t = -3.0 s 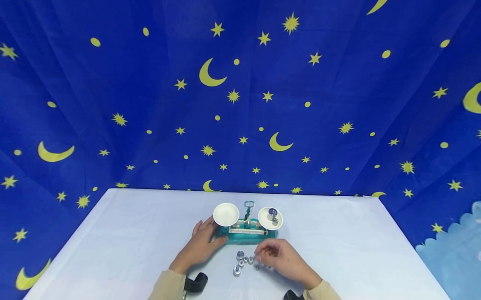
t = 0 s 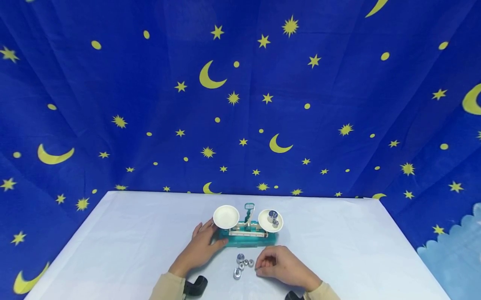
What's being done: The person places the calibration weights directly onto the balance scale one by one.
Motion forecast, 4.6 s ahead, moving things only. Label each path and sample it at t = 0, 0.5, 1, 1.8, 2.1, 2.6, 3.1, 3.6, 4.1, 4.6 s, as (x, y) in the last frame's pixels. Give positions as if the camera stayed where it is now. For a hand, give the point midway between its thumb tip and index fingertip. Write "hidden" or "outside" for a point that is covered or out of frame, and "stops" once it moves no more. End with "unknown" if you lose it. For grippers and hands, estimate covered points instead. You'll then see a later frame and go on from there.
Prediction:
tiny silver calibration weight: (257, 268) (256, 268) (256, 268) (257, 266) (258, 265) (258, 264) (259, 262) (260, 259) (263, 254) (264, 250)

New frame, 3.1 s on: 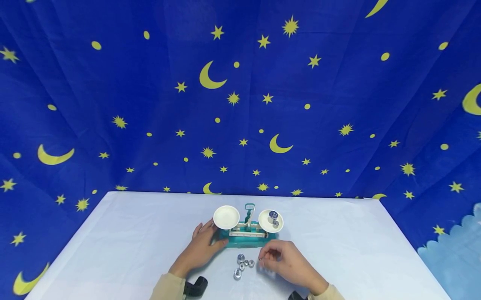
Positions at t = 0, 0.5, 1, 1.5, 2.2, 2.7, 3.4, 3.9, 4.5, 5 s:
tiny silver calibration weight: (259, 262) (260, 259) (263, 254) (264, 250) (266, 246) (267, 240) (269, 235) (270, 231) (271, 227) (271, 227)
right hand: (258, 262) (258, 259) (260, 255) (261, 251) (263, 246) (265, 242) (268, 236) (268, 232) stops

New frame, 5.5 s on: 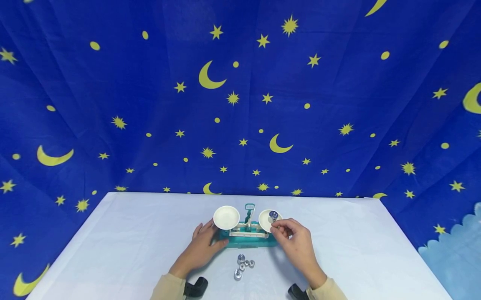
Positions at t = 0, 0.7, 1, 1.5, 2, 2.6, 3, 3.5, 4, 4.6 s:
right hand: (270, 229) (271, 229) (271, 228) (269, 231) (264, 238) (257, 248) (253, 253) (250, 257) (249, 262) (248, 263)

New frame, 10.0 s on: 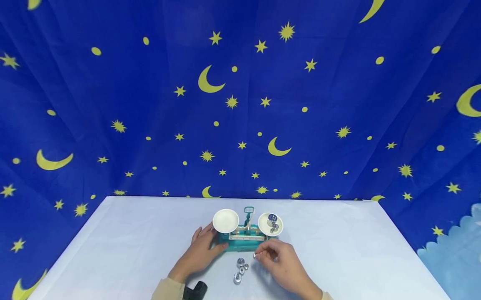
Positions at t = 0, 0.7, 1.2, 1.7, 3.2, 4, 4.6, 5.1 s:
small silver calibration weight: (255, 255) (258, 246) (263, 239) (266, 234) (266, 226) stops
right hand: (254, 256) (257, 247) (262, 240) (264, 234) (265, 227) (265, 226) (263, 226) (254, 235)

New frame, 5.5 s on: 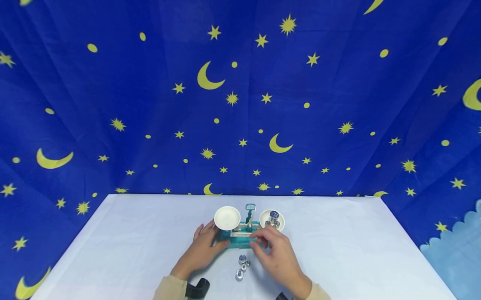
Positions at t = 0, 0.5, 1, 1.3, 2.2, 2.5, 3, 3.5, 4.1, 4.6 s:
right hand: (248, 242) (244, 247) (241, 251) (240, 253) (239, 258) stops

